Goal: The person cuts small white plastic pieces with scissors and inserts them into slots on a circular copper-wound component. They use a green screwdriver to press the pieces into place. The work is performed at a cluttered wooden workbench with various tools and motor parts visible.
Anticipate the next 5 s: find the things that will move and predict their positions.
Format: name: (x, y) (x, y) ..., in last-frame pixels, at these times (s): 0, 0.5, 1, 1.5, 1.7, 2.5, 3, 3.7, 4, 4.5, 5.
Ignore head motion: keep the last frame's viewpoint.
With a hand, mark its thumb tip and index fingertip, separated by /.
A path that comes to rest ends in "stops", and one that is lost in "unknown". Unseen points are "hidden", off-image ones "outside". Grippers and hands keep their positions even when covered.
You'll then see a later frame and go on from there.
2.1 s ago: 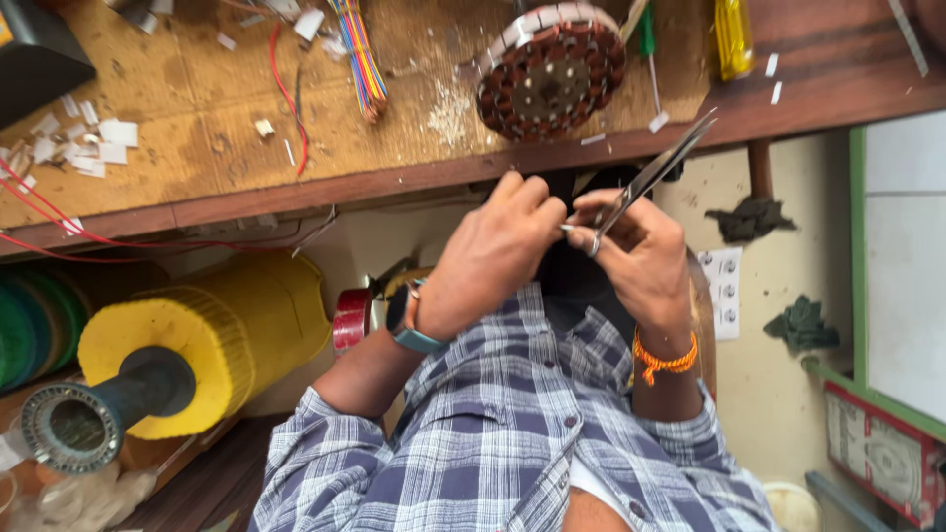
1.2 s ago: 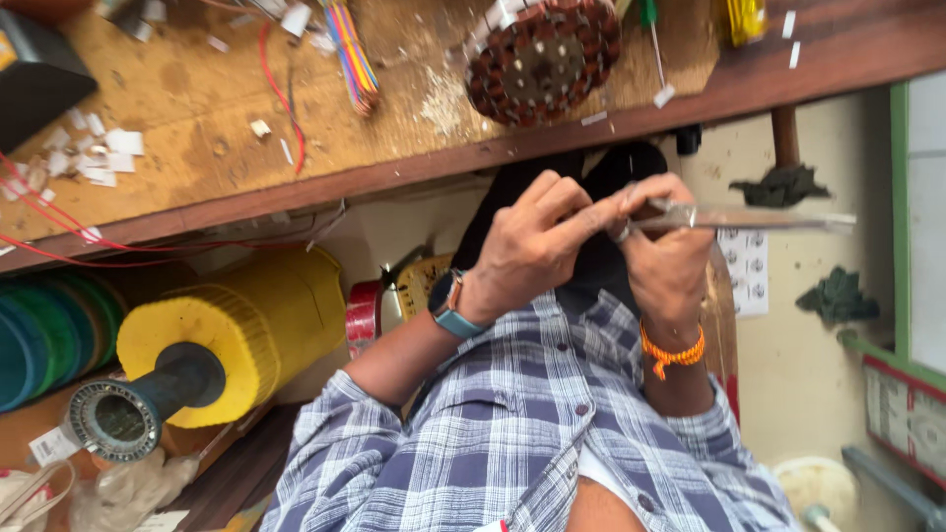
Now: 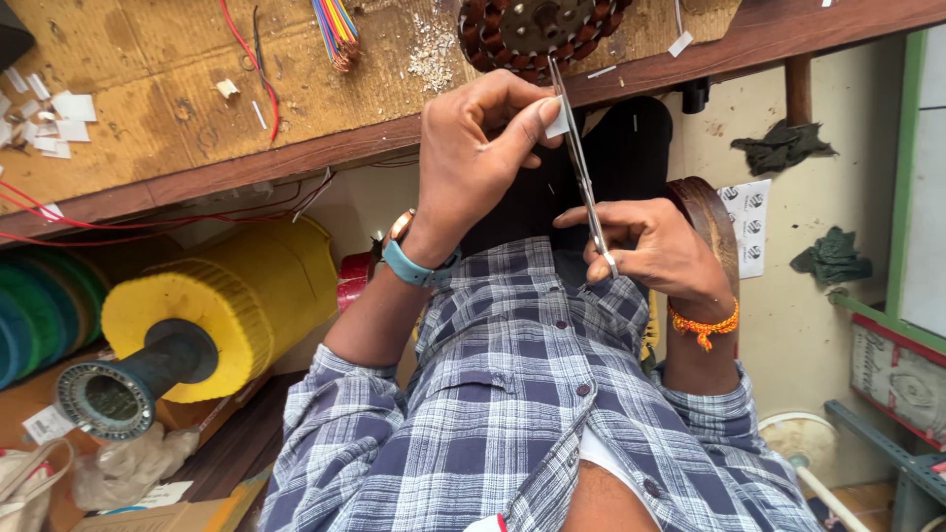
steel scissors: (581, 174) (724, 117) (583, 176) (575, 179) (575, 181) outside outside stops
small white plastic piece: (557, 118) (545, 94) (570, 118) (560, 124) (559, 122) (529, 129) (570, 138) (627, 153) (632, 140) hidden hidden
left hand: (551, 103)/(553, 103) (526, 99)/(533, 92) (551, 115)/(561, 102) (546, 116)/(553, 110) (543, 114)/(549, 108) (515, 133)/(521, 126) (557, 145)/(560, 137) (611, 157)/(615, 147) (620, 141)/(626, 136) (602, 147)/(597, 142) (657, 182)/(654, 161)
right hand: (587, 278)/(567, 226) (642, 241)/(615, 160) (566, 294)/(555, 228) (565, 285)/(556, 235) (566, 276)/(562, 242) outside unknown

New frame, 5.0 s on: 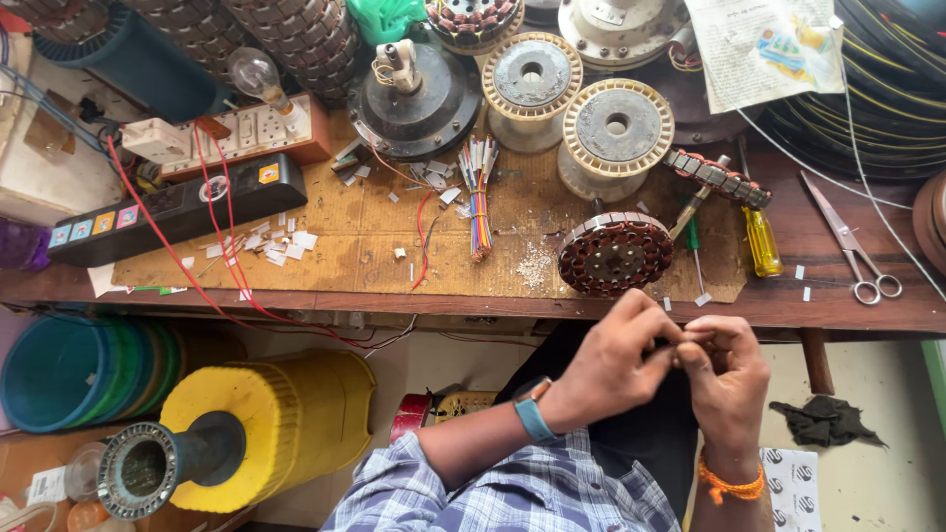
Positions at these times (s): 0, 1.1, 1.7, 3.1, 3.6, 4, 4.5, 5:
round copper-wound stator with shaft: (615, 254) (615, 254) (615, 254) (615, 254) (615, 254) (647, 275) (646, 287) (651, 290)
small white plastic piece: hidden hidden hidden hidden (680, 379) (711, 331) (673, 291) (663, 292)
left hand: (675, 349)/(673, 335) (664, 362)/(670, 356) (671, 367)/(672, 358) (642, 397)/(642, 379) (661, 356)/(662, 318) (648, 274)/(651, 236) (635, 297)/(655, 261) (644, 301)/(663, 266)
right hand: (687, 342)/(695, 326) (677, 367)/(687, 359) (682, 363)/(696, 355) (664, 382)/(665, 376) (703, 380)/(700, 375) (716, 328)/(726, 327) (675, 288)/(685, 289) (666, 288)/(675, 288)

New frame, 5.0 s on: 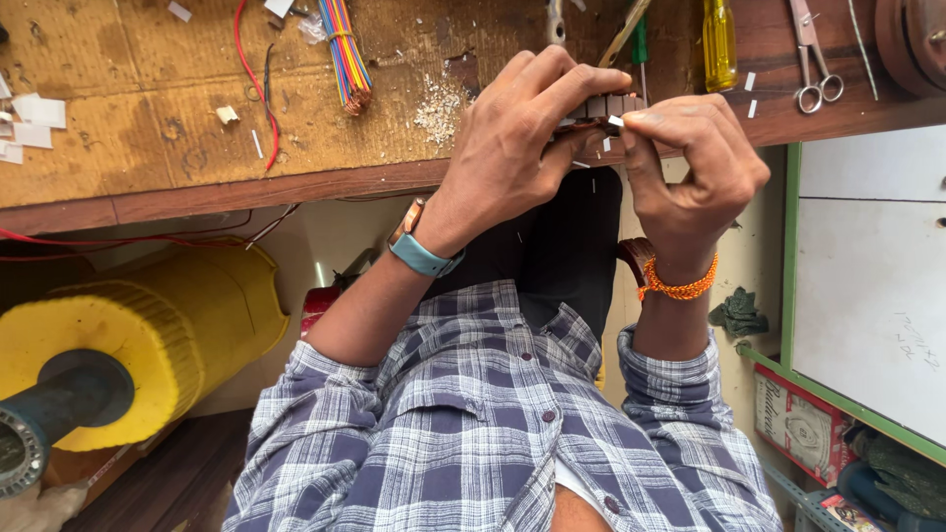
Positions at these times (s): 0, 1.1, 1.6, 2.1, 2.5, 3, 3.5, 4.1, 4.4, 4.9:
round copper-wound stator with shaft: (588, 112) (600, 112) (604, 101) (605, 104) (605, 93) (593, 94) (590, 124) (570, 127) (578, 127) (580, 130)
small white plastic piece: (615, 123) (616, 128) (616, 112) (617, 117) (616, 105) (601, 108) (587, 142) (580, 143) (593, 140) (604, 143)
left hand: (584, 137)/(617, 79) (604, 137)/(618, 79) (610, 125)/(614, 69) (608, 128)/(613, 73) (600, 125)/(606, 70) (585, 125)/(594, 67) (580, 149)/(597, 93) (591, 149)/(563, 90) (599, 145)/(569, 97) (598, 157)/(589, 91)
right hand: (619, 114)/(634, 116) (619, 129)/(638, 128) (617, 117)/(631, 113) (618, 124)/(630, 117) (623, 116)/(623, 105) (609, 113)/(615, 106) (586, 138)/(625, 94) (573, 151)/(599, 93) (583, 144)/(607, 96) (600, 147)/(618, 99)

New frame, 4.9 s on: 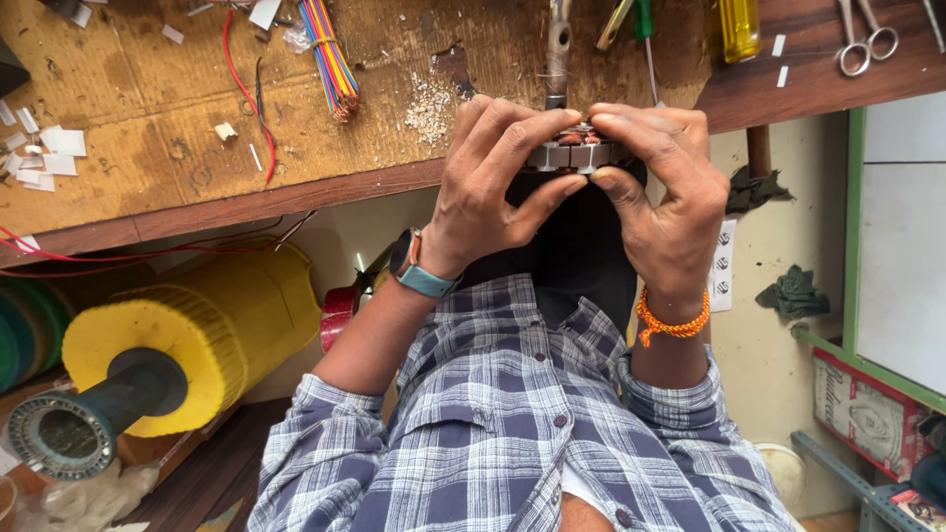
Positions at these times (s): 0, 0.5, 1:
left hand: (583, 182)/(567, 119) (586, 205)/(559, 155) (557, 172)/(542, 110)
right hand: (580, 176)/(600, 124) (572, 193)/(586, 143) (575, 140)/(605, 97)

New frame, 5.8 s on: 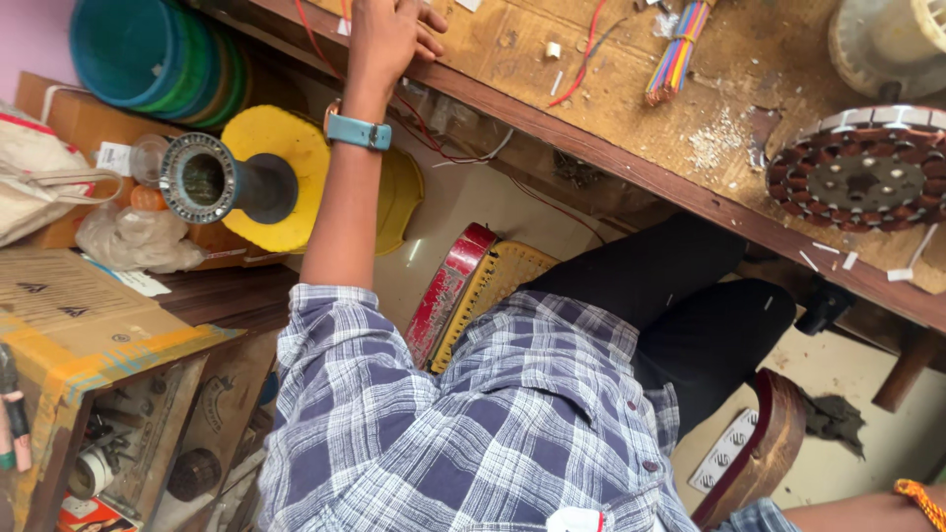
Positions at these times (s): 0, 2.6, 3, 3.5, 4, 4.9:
steel scissors: hidden outside outside outside (786, 408) (806, 413)
small white plastic piece: hidden (552, 202) (691, 331) (879, 379) (838, 369) (848, 378)
left hand: outside/(432, 6) (547, 201)/(548, 196) (693, 327)/(697, 322) (876, 361)/(882, 362) (844, 361)/(832, 357) (849, 366)/(837, 367)

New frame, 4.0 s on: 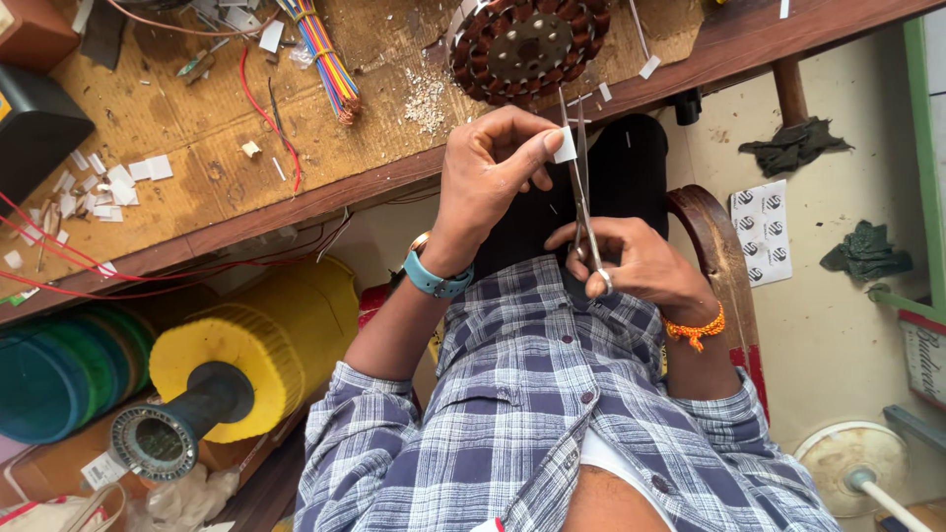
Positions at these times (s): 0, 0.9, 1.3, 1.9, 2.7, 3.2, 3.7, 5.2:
steel scissors: (581, 199) (589, 192) (585, 187) (764, 140) (704, 184) (718, 151) (567, 197) (616, 131)
small white plastic piece: (563, 145) (568, 147) (564, 146) (567, 171) (578, 170) (586, 170) (535, 135) (540, 139)
left hand: (555, 137)/(558, 138) (556, 139)/(559, 144) (549, 133)/(553, 142) (556, 179)/(560, 113) (583, 209)/(585, 197) (574, 164)/(576, 141) (529, 124)/(531, 123) (513, 138)/(521, 128)
right hand: (582, 296)/(554, 249) (608, 293)/(572, 244) (606, 285)/(584, 250) (623, 194)/(640, 142) (588, 200)/(614, 174) (595, 178)/(614, 152) (575, 285)/(548, 243) (593, 246)/(572, 194)

